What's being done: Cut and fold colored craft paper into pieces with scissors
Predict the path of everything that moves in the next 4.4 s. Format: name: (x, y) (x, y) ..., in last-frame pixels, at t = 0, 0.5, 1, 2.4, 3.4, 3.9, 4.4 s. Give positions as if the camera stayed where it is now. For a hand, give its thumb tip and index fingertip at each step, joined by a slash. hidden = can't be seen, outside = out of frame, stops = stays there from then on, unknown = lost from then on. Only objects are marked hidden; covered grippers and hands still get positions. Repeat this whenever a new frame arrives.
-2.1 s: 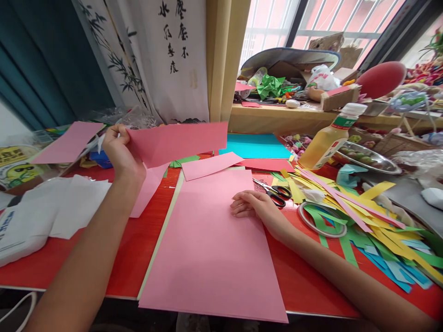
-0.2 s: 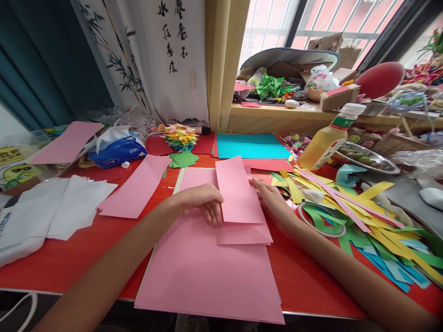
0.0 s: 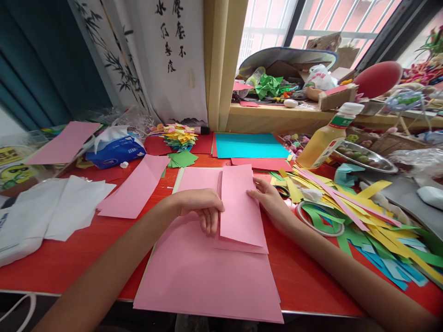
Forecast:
pink paper sheets: (242, 245) (239, 212) (240, 218) (247, 205) (244, 211) stops
pink paper piece: (240, 205) (240, 206) (242, 217) hidden hidden hidden hidden
left hand: (227, 210)/(219, 225) (212, 170)/(215, 164) (216, 169)/(216, 167) (225, 178)/(222, 182) (218, 171)/(221, 159) (218, 171)/(223, 160) (218, 168)/(221, 163)
right hand: (249, 189)/(247, 176) (248, 191)/(250, 167) (246, 194)/(245, 169) (258, 180)/(262, 163) (254, 182)/(247, 172) stops

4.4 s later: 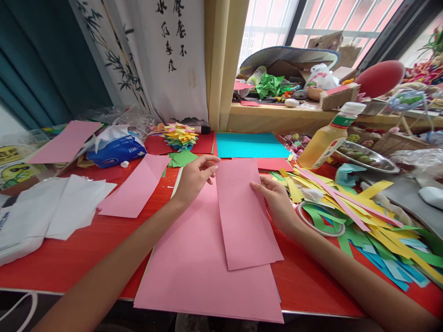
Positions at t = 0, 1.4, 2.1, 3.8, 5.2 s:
pink paper sheets: (244, 212) (242, 219) (246, 209) (208, 145) (199, 119)
black-handled scissors: hidden (274, 179) (257, 191) (255, 189) (252, 188)
left hand: (218, 168)/(222, 163) (220, 171)/(227, 165) (233, 186)/(232, 185) (208, 160)/(207, 161) (205, 149)/(207, 148)
right hand: (255, 182)/(247, 175) (253, 182)/(247, 172) (260, 178)/(255, 173) (274, 184)/(273, 180) (252, 190)/(237, 186)

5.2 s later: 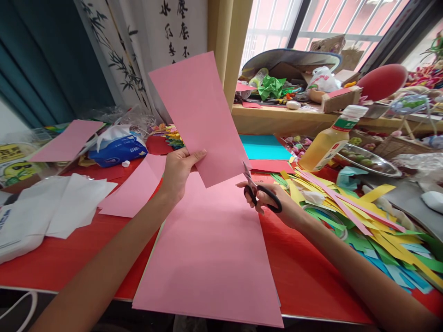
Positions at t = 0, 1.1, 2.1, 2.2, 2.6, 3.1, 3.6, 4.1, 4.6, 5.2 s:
pink paper sheets: (201, 120) (198, 118) (204, 120) (203, 120) (202, 118) (209, 122) (209, 122) (213, 125) (215, 126) (221, 131)
left hand: (207, 150)/(209, 148) (206, 150)/(208, 147) (209, 150)/(210, 148) (209, 150)/(211, 148) (209, 150)/(211, 148) (212, 153)/(214, 152) (214, 153)/(215, 151) (215, 156)/(215, 155) (217, 156)/(216, 155) (218, 159)/(219, 157)
right hand: (253, 192)/(238, 187) (253, 191)/(239, 189) (250, 193)/(242, 194) (249, 194)/(241, 194) (249, 193)/(241, 196) (250, 192)/(241, 193) (248, 193)/(242, 195) (248, 192)/(243, 197) (249, 192)/(250, 207) (251, 191)/(254, 207)

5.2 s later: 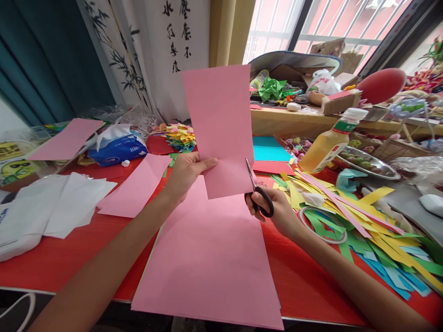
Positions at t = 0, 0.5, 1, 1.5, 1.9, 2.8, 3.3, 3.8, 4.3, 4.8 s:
pink paper sheets: (222, 132) (223, 135) (227, 140) (228, 141) (230, 143) (235, 149) (235, 149) (238, 152) (222, 155) (245, 187)
black-handled scissors: (256, 191) (256, 191) (260, 190) (259, 190) (260, 189) (264, 187) (263, 187) (264, 187) (276, 177) (287, 175)
left hand: (220, 160)/(220, 158) (221, 161)/(222, 160) (225, 164)/(226, 163) (225, 165)/(226, 164) (226, 166)/(227, 166) (231, 171)/(232, 168) (231, 172)/(232, 170) (232, 174)/(233, 172) (220, 169)/(219, 171) (235, 195)/(235, 196)
right hand: (251, 192)/(255, 208) (251, 193)/(254, 208) (255, 191)/(253, 206) (254, 191)/(254, 208) (254, 191)/(256, 206) (258, 188)/(260, 206) (256, 188)/(261, 206) (256, 188)/(263, 207) (274, 177)/(263, 178) (269, 177)/(268, 166)

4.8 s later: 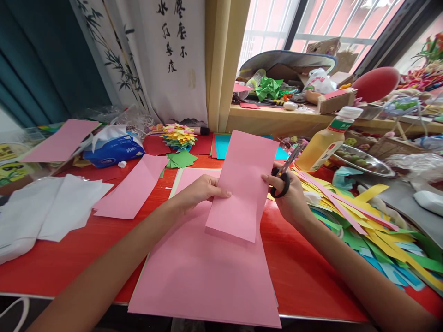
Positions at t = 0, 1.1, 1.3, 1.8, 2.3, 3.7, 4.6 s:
pink paper sheets: (242, 186) (224, 173) (229, 177) (231, 178) (231, 177) (238, 185) (241, 191)
black-handled scissors: (283, 173) (259, 192) (260, 191) (260, 190) (259, 190) (262, 189) (262, 187)
left hand: (232, 194)/(232, 196) (223, 174)/(223, 170) (228, 178)/(230, 176) (232, 181)/(235, 175) (231, 180)/(234, 174) (238, 186)/(240, 185) (242, 190)/(244, 188)
right hand: (265, 176)/(265, 165) (248, 192)/(260, 213) (249, 190)/(256, 210) (249, 188)/(255, 204) (247, 190)/(258, 204) (248, 187)/(262, 203) (248, 186)/(262, 204)

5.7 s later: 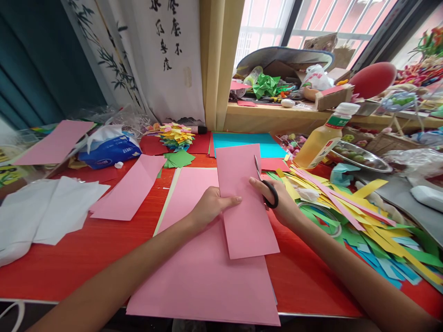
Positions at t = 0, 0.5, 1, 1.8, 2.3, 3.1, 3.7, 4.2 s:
pink paper sheets: (246, 200) (247, 202) (250, 209) (249, 209) (246, 204) (237, 219) (233, 213) (230, 205)
black-handled scissors: (264, 184) (265, 183) (269, 180) (271, 177) (282, 170) (263, 181) (256, 185) (254, 193)
left hand: (245, 199)/(248, 198) (246, 201)/(249, 199) (249, 205)/(251, 203) (248, 204)/(252, 200) (245, 200)/(249, 196) (234, 187)/(235, 184) (229, 182)/(230, 179) (220, 176)/(222, 174)
right hand: (251, 180)/(265, 200) (252, 179)/(265, 198) (255, 176)/(265, 195) (260, 173)/(269, 194) (270, 167)/(266, 168) (253, 179)/(250, 184) (248, 184)/(249, 198) (243, 193)/(254, 204)

